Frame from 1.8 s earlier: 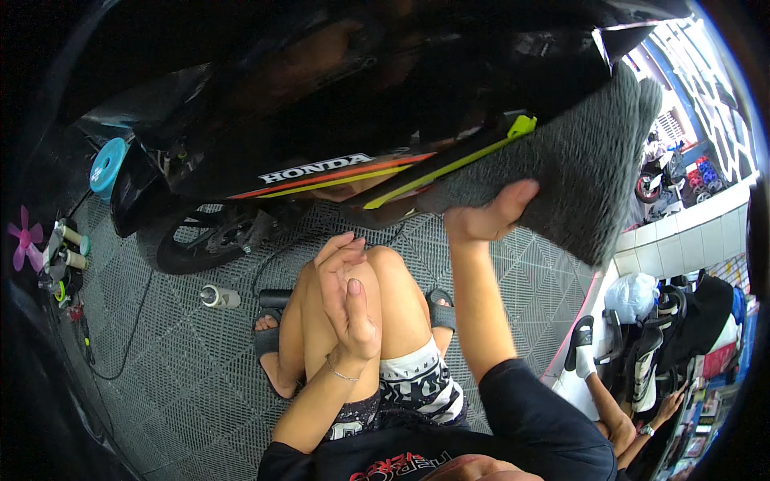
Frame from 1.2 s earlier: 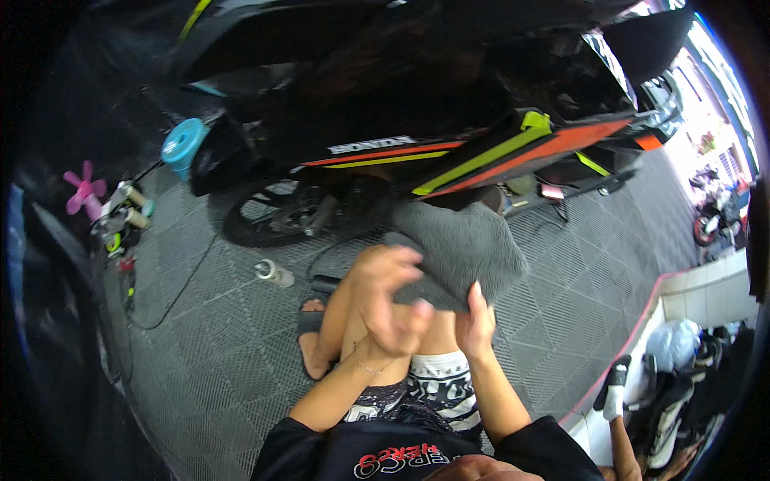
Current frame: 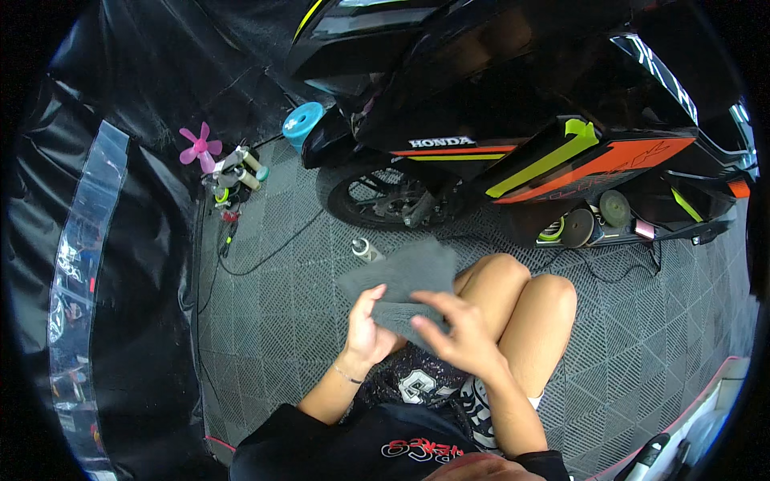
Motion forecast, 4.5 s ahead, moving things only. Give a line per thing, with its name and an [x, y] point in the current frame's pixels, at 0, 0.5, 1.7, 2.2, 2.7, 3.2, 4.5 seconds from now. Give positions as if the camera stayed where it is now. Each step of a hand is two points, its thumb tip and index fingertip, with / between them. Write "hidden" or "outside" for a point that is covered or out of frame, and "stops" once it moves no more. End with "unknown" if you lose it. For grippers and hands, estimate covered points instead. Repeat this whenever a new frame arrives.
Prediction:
gray microfiber towel: [403, 289] [553, 122] [483, 115] [355, 176] [573, 131] [361, 152] [379, 148]
left hand: [376, 290]/[403, 283] [512, 134]/[502, 82] [516, 172]/[520, 114] [429, 191]/[401, 161] [572, 150]/[569, 85] [407, 163]/[376, 131] [419, 173]/[395, 134]
right hand: [419, 323]/[420, 297] [469, 283]/[454, 284] [438, 302]/[447, 314] [435, 304]/[446, 315] [459, 295]/[447, 306] [443, 302]/[445, 313] [451, 301]/[451, 311]

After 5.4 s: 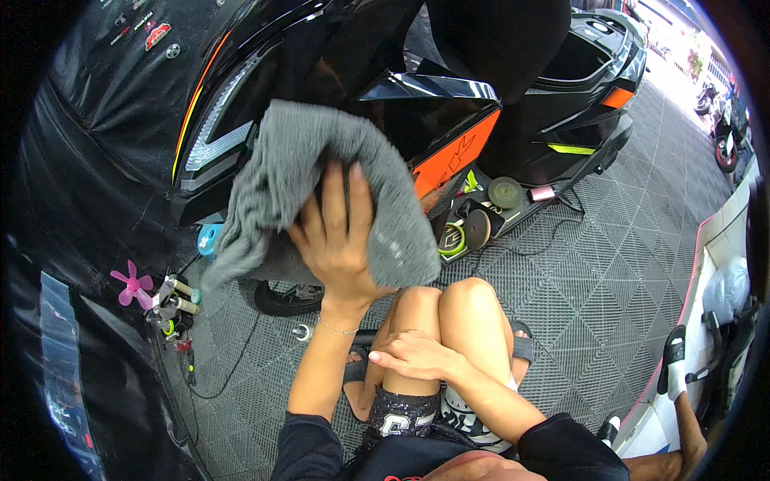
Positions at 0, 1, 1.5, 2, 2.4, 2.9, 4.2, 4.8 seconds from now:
gray microfiber towel: [325, 186] [524, 335] [481, 184] [377, 301] [421, 256] [501, 102] [504, 263] [557, 362]
left hand: [406, 237]/[344, 171] [531, 409]/[564, 326] [397, 368]/[390, 339] [412, 361]/[397, 339] [422, 356]/[405, 331] [414, 355]/[399, 333] [417, 362]/[398, 336] [416, 394]/[403, 368]
right hand: [372, 356]/[393, 363] [581, 367]/[554, 323] [407, 214]/[420, 180] [403, 302]/[391, 286] [366, 274]/[378, 254] [460, 130]/[496, 84] [553, 270]/[532, 236] [602, 311]/[573, 308]

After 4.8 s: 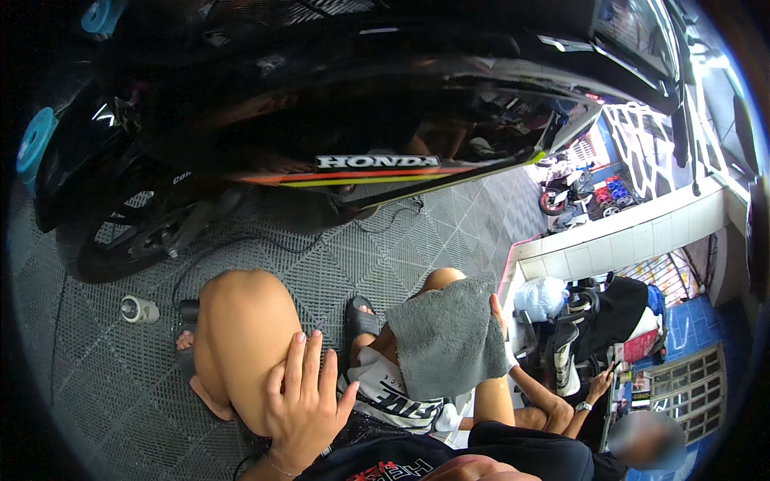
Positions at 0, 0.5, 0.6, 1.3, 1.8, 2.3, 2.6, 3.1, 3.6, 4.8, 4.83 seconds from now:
gray microfiber towel: [448, 337] [432, 315] [427, 312] [453, 315] [460, 314] [457, 313] [457, 311] [456, 307] [429, 300] [442, 330] [441, 329]
left hand: [351, 386]/[327, 358] [349, 386]/[324, 359] [348, 386]/[323, 359] [382, 421]/[359, 389] [380, 436]/[352, 407] [379, 439]/[354, 409] [386, 444]/[361, 414] [393, 452]/[374, 420] [369, 427]/[344, 405] [280, 320]/[279, 288] [278, 320]/[281, 289]
right hand: [490, 296]/[461, 291] [475, 272]/[439, 267] [469, 272]/[436, 266] [485, 290]/[463, 278] [492, 288]/[468, 276] [488, 285]/[463, 274] [491, 285]/[466, 273] [487, 280]/[462, 269] [490, 282]/[468, 269] [486, 298]/[492, 287] [483, 298]/[488, 287]

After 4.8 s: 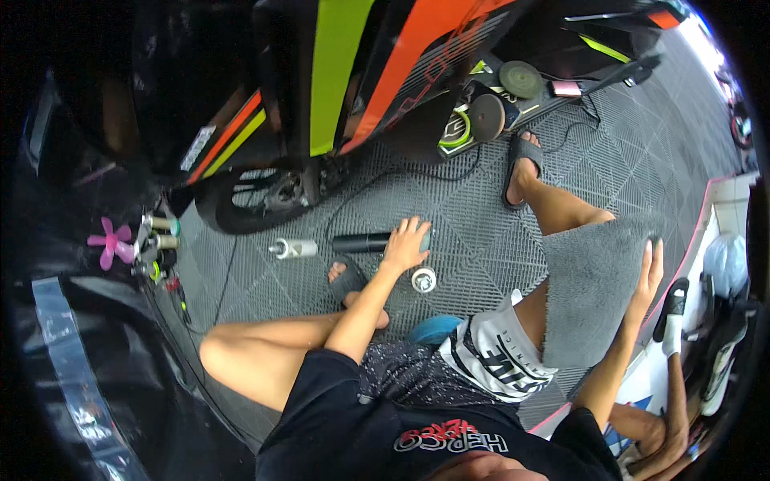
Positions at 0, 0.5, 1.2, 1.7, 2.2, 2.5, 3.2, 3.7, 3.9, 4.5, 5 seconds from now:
gray microfiber towel: [592, 286] [610, 303] stops
black electric polisher: [371, 243] [371, 243] [371, 243] [371, 243] [371, 243] [371, 243] [371, 243] [371, 243] [371, 243] [373, 237] [442, 293]
teal polishing pad: [422, 240] [421, 248] [437, 228] [458, 203] [483, 110] [474, 103] [470, 124] stops
yellow foam polishing pad with olive face: [521, 79] [521, 79] [521, 79] [521, 79] [521, 79] [521, 79] [550, 94] [416, 221] [412, 219] [424, 220] [329, 303]
dark brown polishing pad: [486, 118] [486, 118] [485, 106] [482, 112] [482, 112] [464, 115] hidden hidden hidden hidden hidden
left hand: [426, 253]/[428, 223] [430, 253]/[424, 239] [428, 234]/[419, 232] [422, 173]/[442, 167] [428, 166]/[459, 163] [429, 168]/[454, 165] [460, 192]/[458, 194] [417, 243]/[416, 189] [423, 240]/[412, 193] [425, 234]/[423, 200] [395, 331]/[372, 230]
right hand: [644, 255]/[655, 239] [450, 227]/[469, 201] [472, 102]/[500, 89] [452, 216]/[455, 199] [475, 110]/[509, 101] [458, 105]/[489, 95] [529, 99]/[555, 99] [425, 239]/[420, 214] [425, 230]/[426, 216] [461, 227]/[460, 227] [426, 303]/[460, 224]

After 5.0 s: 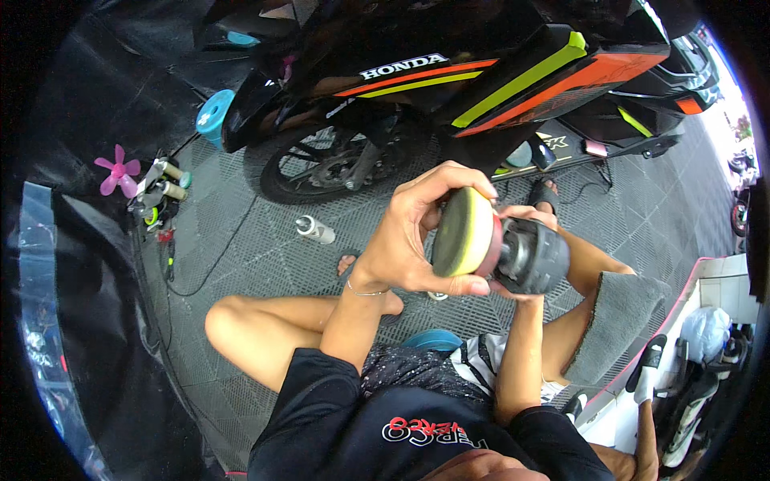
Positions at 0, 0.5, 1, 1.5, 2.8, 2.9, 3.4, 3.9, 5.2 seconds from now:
black electric polisher: [529, 255] [533, 252] [514, 246] [506, 251] [403, 234] stops
yellow foam polishing pad with olive face: [463, 232] [425, 188] [421, 197] [425, 212] [448, 246] [444, 246] [436, 250] stops
white squeeze bottle: [316, 230] [316, 230] [316, 230] [316, 230] [316, 230] [316, 230] [323, 227] [330, 223] [472, 238]
grayish-white squeeze bottle: [438, 295] [438, 295] [438, 295] [438, 295] [440, 288] [441, 291] [494, 239] [493, 226] hidden
left hand: [483, 287]/[489, 190] [418, 217]/[427, 109] [415, 224]/[433, 134] [410, 243]/[439, 165] [447, 261]/[457, 233] [445, 261]/[453, 234] [329, 194]/[298, 192] [324, 219]/[312, 202] [400, 215]/[384, 187]
right hand: [477, 286]/[523, 220] [512, 290]/[541, 229] [476, 285]/[541, 219] [471, 287]/[536, 223] [443, 272]/[436, 291] [442, 274]/[435, 288] [502, 229]/[486, 235] [506, 228]/[489, 222] [457, 240]/[473, 226]

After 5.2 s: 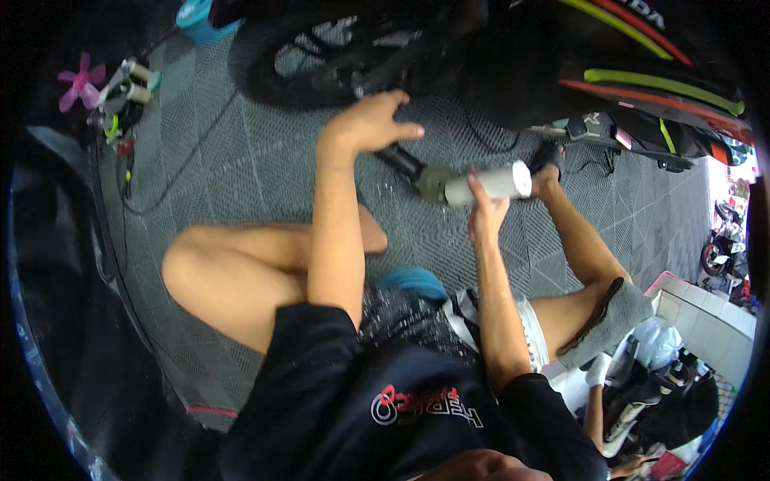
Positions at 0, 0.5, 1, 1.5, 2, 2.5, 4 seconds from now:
black electric polisher: [407, 165] [407, 165] [407, 165] [395, 157] [392, 182] [579, 203] [705, 230]
yellow foam polishing pad with olive face: [436, 184] [436, 184] [436, 184] [436, 184] [439, 188] [626, 135] [712, 101]
white squeeze bottle: [487, 184] [478, 171] [480, 187] [512, 205] [468, 205] [532, 200] [532, 200]
left hand: [420, 141]/[401, 105] [419, 136]/[398, 108] [408, 134]/[385, 109] [401, 175]/[418, 161] [395, 192]/[406, 180] [556, 252]/[583, 205] [698, 307]/[712, 249]
right hand: [470, 181]/[487, 170] [470, 165]/[477, 155] [470, 183]/[479, 174] [513, 195]/[512, 192] [466, 202]/[469, 208] [488, 235]/[501, 185] [588, 257]/[611, 232]

